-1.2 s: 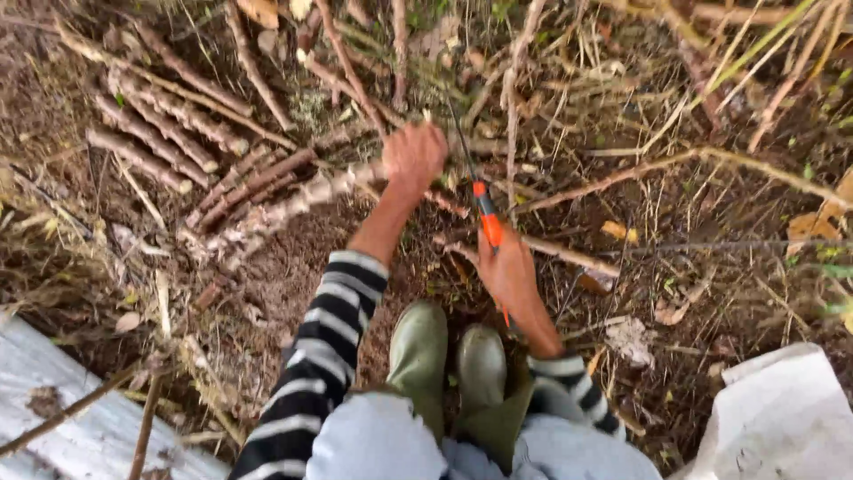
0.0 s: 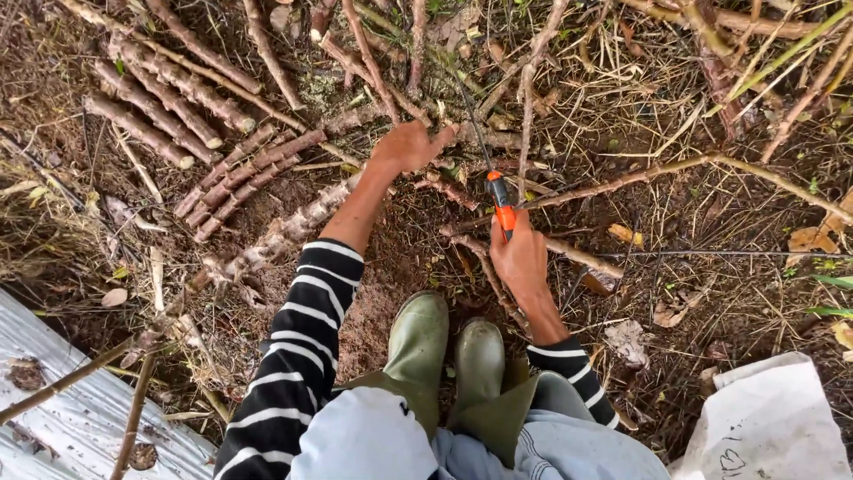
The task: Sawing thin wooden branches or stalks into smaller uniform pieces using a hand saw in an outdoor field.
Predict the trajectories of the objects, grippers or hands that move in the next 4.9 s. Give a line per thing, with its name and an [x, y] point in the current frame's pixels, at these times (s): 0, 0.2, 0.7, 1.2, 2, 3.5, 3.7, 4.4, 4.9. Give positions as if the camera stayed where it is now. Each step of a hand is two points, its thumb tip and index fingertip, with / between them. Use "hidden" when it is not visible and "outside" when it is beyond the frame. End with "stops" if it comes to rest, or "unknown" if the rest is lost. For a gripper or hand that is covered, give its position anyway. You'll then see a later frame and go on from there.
hand saw with orange and black handle: [498, 191] [500, 192] [508, 225] [490, 169] [496, 190] [509, 238] [492, 183] [498, 195] [509, 203]
left hand: [450, 131]/[423, 160] [452, 127]/[424, 159] [448, 124]/[427, 151] [444, 126]/[427, 147] [444, 121]/[426, 135] [445, 126]/[423, 147] [444, 126]/[423, 148] [450, 123]/[426, 151] [472, 159]/[439, 138]
right hand: [497, 224]/[504, 220] [499, 229]/[508, 225] [502, 265]/[510, 267] [486, 207]/[495, 207] [494, 228]/[500, 231] [504, 278]/[511, 280] [492, 219]/[497, 223] [494, 233]/[499, 237] [509, 247]/[516, 242]

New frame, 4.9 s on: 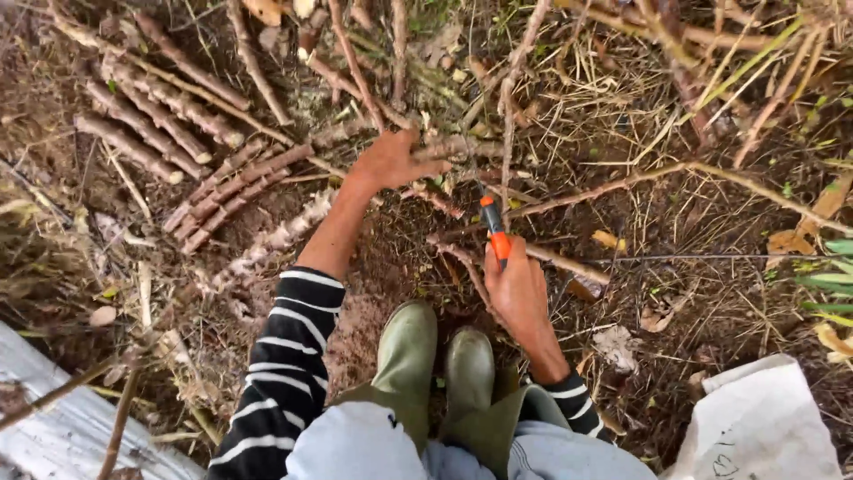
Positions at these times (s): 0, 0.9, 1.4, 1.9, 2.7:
hand saw with orange and black handle: [489, 211] [486, 203] [484, 203] [488, 221] [468, 200]
long pale knobby stalk: [324, 204] [349, 214] [350, 213] [347, 217] [329, 238]
left hand: [450, 168]/[420, 149] [440, 154]/[413, 155] [442, 158]/[411, 155] [442, 162]/[409, 160] [424, 210]/[402, 199]
right hand: [489, 253]/[497, 248] [490, 240]/[497, 240] [487, 241]/[494, 237] [478, 254]/[496, 255] [467, 240]/[492, 231]

